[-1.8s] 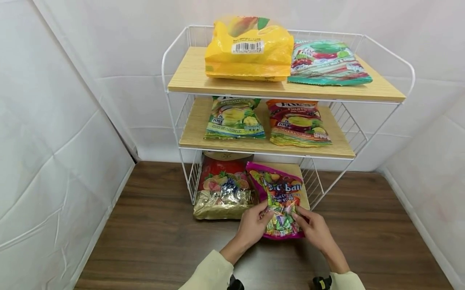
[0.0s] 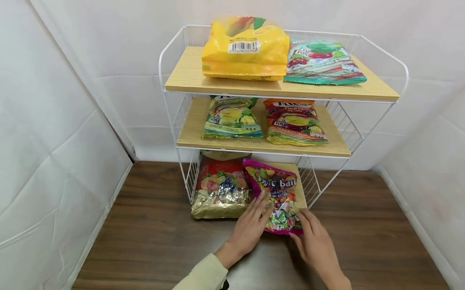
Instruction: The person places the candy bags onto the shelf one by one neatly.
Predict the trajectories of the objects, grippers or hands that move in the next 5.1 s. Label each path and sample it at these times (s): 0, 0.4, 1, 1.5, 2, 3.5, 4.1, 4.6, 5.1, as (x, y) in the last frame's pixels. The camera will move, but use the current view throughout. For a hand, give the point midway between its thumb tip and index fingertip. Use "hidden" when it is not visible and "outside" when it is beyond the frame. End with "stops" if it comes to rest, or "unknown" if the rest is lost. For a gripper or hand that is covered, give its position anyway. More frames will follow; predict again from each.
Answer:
magenta Fruit Ball candy bag: (277, 196) (277, 193) (277, 190) (274, 190) (274, 189) (274, 185) (276, 183) (275, 180) (276, 179)
left hand: (267, 209) (268, 202) (264, 196) (263, 213) (262, 215) (258, 203) stops
right hand: (293, 219) (288, 221) (282, 227) (282, 225) (282, 222) (283, 226) (286, 217) (288, 214) (288, 211)

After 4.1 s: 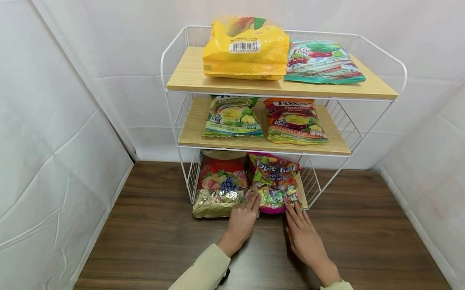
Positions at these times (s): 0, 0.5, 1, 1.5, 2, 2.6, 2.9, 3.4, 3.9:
left hand: (259, 199) (260, 200) (261, 200) (262, 199) (261, 201) (260, 210) (258, 215) (256, 217) (259, 220)

